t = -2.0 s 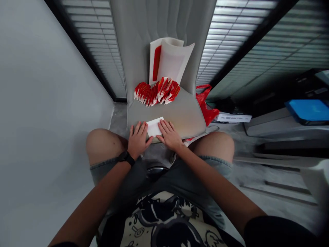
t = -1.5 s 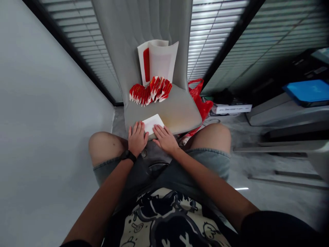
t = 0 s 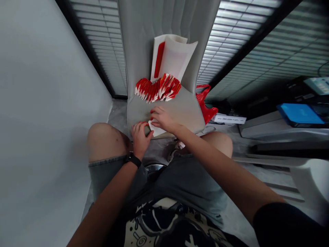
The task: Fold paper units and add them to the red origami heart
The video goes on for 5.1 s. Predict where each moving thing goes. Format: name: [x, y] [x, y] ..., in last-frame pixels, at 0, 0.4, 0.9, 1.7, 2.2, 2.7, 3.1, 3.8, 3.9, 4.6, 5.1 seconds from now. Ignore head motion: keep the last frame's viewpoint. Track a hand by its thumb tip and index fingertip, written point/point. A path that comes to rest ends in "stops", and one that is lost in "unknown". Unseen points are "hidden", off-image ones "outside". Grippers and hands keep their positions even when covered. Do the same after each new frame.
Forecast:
white paper sheet with red and gold square: [157, 128] [160, 128] [167, 126] [164, 121] [161, 121] stops
left hand: [151, 131]/[149, 126] [159, 132]/[149, 119] [164, 127]/[163, 128] [156, 128]/[152, 124] [157, 134]/[161, 128] [158, 124]/[162, 121] [156, 132]/[161, 128] [143, 134]/[148, 123] [143, 134]/[147, 123] [144, 134]/[145, 123] [155, 133]/[155, 119]
right hand: [152, 123]/[150, 120] [159, 124]/[153, 124] [170, 123]/[165, 116] [177, 133]/[189, 124] [167, 135]/[165, 130] [169, 125]/[168, 124] [161, 133]/[161, 124] [176, 137]/[176, 130] [175, 137]/[176, 131] [163, 135]/[164, 127] [174, 136]/[175, 129]

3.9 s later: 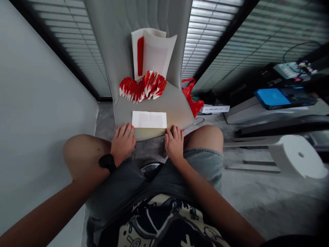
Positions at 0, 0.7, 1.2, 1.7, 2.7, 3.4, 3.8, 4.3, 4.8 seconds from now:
left hand: [134, 138]/[137, 126] [136, 138]/[135, 126] [147, 136]/[145, 121] [161, 140]/[161, 128] [138, 137]/[135, 127] [157, 138]/[156, 126] [149, 137]/[146, 125] [137, 136]/[135, 126] [142, 135]/[138, 124]
right hand: [167, 136]/[167, 129] [155, 136]/[155, 127] [167, 135]/[166, 128] [166, 136]/[167, 128] [141, 134]/[142, 127] [164, 135]/[165, 128] [164, 136]/[165, 127] [142, 136]/[146, 124] [163, 137]/[167, 126]

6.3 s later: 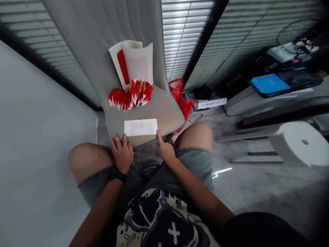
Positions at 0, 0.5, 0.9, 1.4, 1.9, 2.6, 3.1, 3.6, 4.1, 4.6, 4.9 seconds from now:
white paper sheet with red and gold square: [141, 128] [140, 129] [143, 129] [143, 128] [140, 121] [147, 147] [146, 136] [144, 130] [141, 131] [141, 135] [140, 129]
left hand: [129, 144]/[125, 135] [127, 154]/[122, 146] [130, 148]/[132, 142] [130, 148]/[132, 142] [127, 137]/[130, 134] [140, 149]/[141, 146] [132, 150]/[133, 151] [139, 141]/[140, 132] [141, 146]/[141, 134] [138, 140]/[138, 130] [135, 133]/[136, 125]
right hand: [159, 146]/[159, 132] [146, 125]/[149, 118] [148, 123]/[149, 120] [144, 125]/[149, 123] [145, 119]/[145, 120] [157, 137]/[158, 130] [157, 123]/[156, 125] [145, 117]/[143, 117] [150, 140]/[148, 132] stops

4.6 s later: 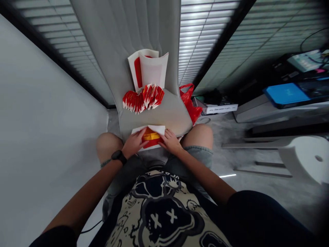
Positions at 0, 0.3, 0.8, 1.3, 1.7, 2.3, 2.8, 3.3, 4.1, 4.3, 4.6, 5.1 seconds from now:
white paper sheet with red and gold square: [151, 137] [150, 131] [150, 130] [150, 131] [150, 131] [150, 131] [150, 131] [150, 131] [150, 130] stops
left hand: [148, 141]/[148, 131] [145, 134]/[147, 127] [146, 145]/[147, 135] [147, 145]/[147, 137] [146, 143]/[146, 137] [145, 141]/[146, 136] [147, 140]/[146, 135] [145, 138]/[145, 132] [146, 142]/[150, 135] stops
right hand: [159, 142]/[157, 133] [158, 142]/[157, 132] [160, 141]/[157, 134] [160, 140]/[156, 134] [159, 139]/[157, 134] [158, 137]/[156, 132] [158, 136]/[156, 131] [158, 135]/[156, 130] [158, 135]/[157, 129] [158, 135]/[157, 129] [158, 134]/[157, 127] [156, 141]/[153, 133]

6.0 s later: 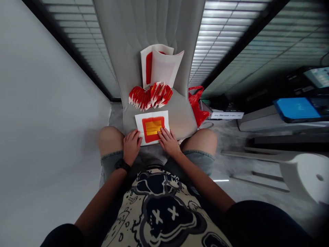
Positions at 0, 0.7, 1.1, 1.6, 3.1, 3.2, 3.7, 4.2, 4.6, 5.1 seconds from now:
left hand: [141, 139]/[141, 132] [139, 133]/[139, 133] [139, 133]/[139, 132] [153, 144]/[154, 134] [148, 144]/[146, 132] [147, 143]/[145, 132] [142, 142]/[144, 133] [138, 131]/[141, 130] stops
right hand: [159, 141]/[157, 132] [160, 141]/[158, 132] [159, 141]/[158, 132] [159, 141]/[158, 131] [164, 139]/[165, 128] [164, 139]/[165, 129] [165, 139]/[166, 129] [168, 131]/[165, 129] [167, 128]/[165, 127] [169, 127]/[167, 127]

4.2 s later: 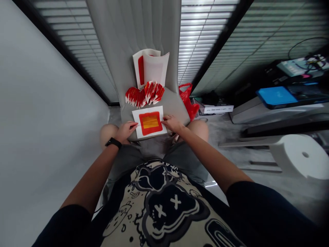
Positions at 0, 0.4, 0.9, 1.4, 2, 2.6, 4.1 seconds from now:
left hand: [136, 126]/[138, 125] [138, 125]/[136, 126] [137, 125]/[136, 126] [145, 132]/[147, 128] [149, 133]/[152, 126] stops
right hand: [163, 124]/[161, 123] [162, 121]/[161, 121] [164, 121]/[162, 121] [168, 138]/[167, 138] [155, 135]/[156, 138] [169, 113]/[168, 109] [162, 131]/[160, 127]

